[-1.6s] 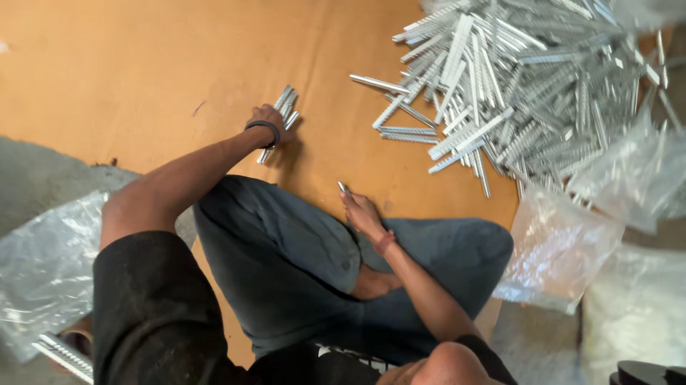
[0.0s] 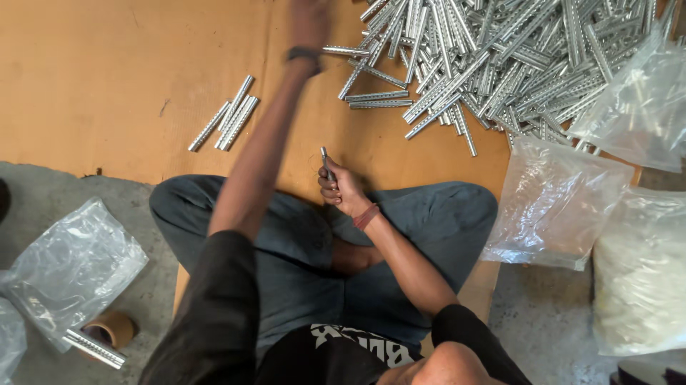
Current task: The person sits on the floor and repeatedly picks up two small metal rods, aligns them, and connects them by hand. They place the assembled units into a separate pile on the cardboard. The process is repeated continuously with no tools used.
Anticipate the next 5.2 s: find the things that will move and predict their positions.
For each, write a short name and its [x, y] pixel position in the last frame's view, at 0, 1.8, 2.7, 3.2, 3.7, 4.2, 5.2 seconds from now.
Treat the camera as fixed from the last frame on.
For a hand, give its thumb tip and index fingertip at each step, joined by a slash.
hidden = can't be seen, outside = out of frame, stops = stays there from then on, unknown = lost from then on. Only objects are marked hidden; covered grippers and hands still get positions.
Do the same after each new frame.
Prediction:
small grey metal pin: [326, 163] [332, 175] [331, 150] stops
perforated silver metal rod: [241, 123] [241, 123] [229, 127] [239, 131] [242, 131] [245, 126] [253, 116]
right hand: [329, 158]/[326, 176] [334, 157]/[332, 176] [333, 142]/[330, 160] stops

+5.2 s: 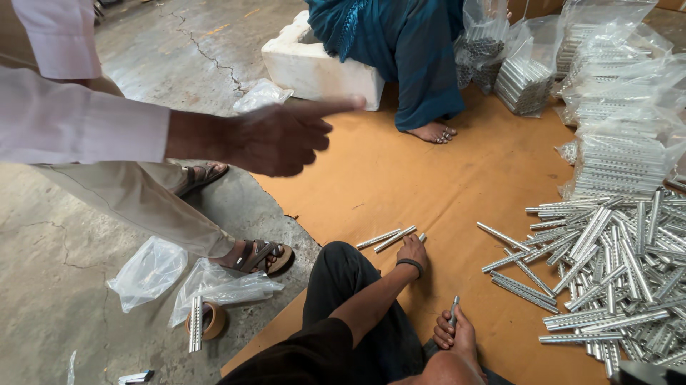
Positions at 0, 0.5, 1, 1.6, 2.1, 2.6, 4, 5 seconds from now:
perforated silver metal rod: [414, 246] [415, 244] [418, 243] [420, 243] [421, 245] hidden [494, 348] [494, 348]
left hand: [419, 248]/[413, 241] [420, 251]/[413, 242] [420, 249]/[414, 241] [420, 247]/[415, 242] [422, 251]/[416, 245] [461, 240]/[447, 211] outside/[346, 346] [366, 365]/[374, 301]
right hand: [458, 304]/[449, 317] [459, 304]/[450, 317] [458, 303]/[449, 315] [456, 305]/[446, 318] [455, 308]/[445, 319] [454, 307]/[444, 319] [437, 295]/[428, 306] [439, 293]/[429, 303]

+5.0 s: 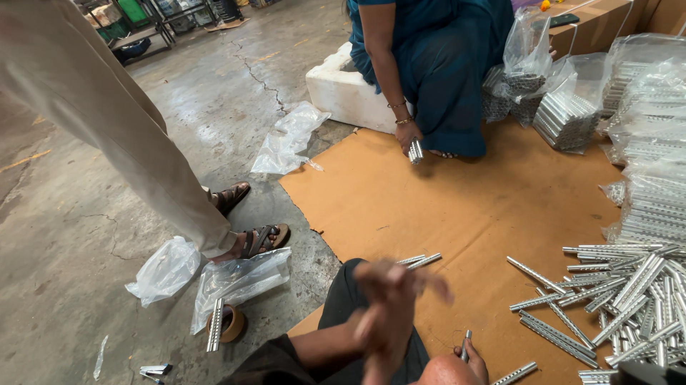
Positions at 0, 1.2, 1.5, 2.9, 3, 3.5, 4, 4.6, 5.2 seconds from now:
small grey metal pin: [465, 344] [543, 363] [514, 345] [477, 357] [479, 357] [480, 344] [473, 342] [474, 354] [475, 356]
perforated silver metal rod: [516, 374] outside [475, 301] [540, 281] hidden hidden hidden hidden hidden
perforated silver metal rod: [423, 262] [423, 262] [423, 262] [423, 262] [423, 262] [422, 267] [469, 298] [482, 310] hidden
left hand: [379, 370]/[392, 307] outside/[494, 370] [480, 309]/[481, 312] [550, 311]/[551, 303] [616, 314]/[624, 293] [430, 264]/[427, 259] [465, 286]/[467, 289] [479, 292]/[485, 295] [622, 283]/[616, 253]
right hand: [462, 326]/[451, 336] [538, 367]/[518, 371] [516, 354]/[500, 364] [481, 363]/[470, 373] [481, 360]/[470, 366] [481, 345]/[470, 360] [472, 344]/[466, 364] [483, 350]/[472, 364] [476, 352]/[467, 364]

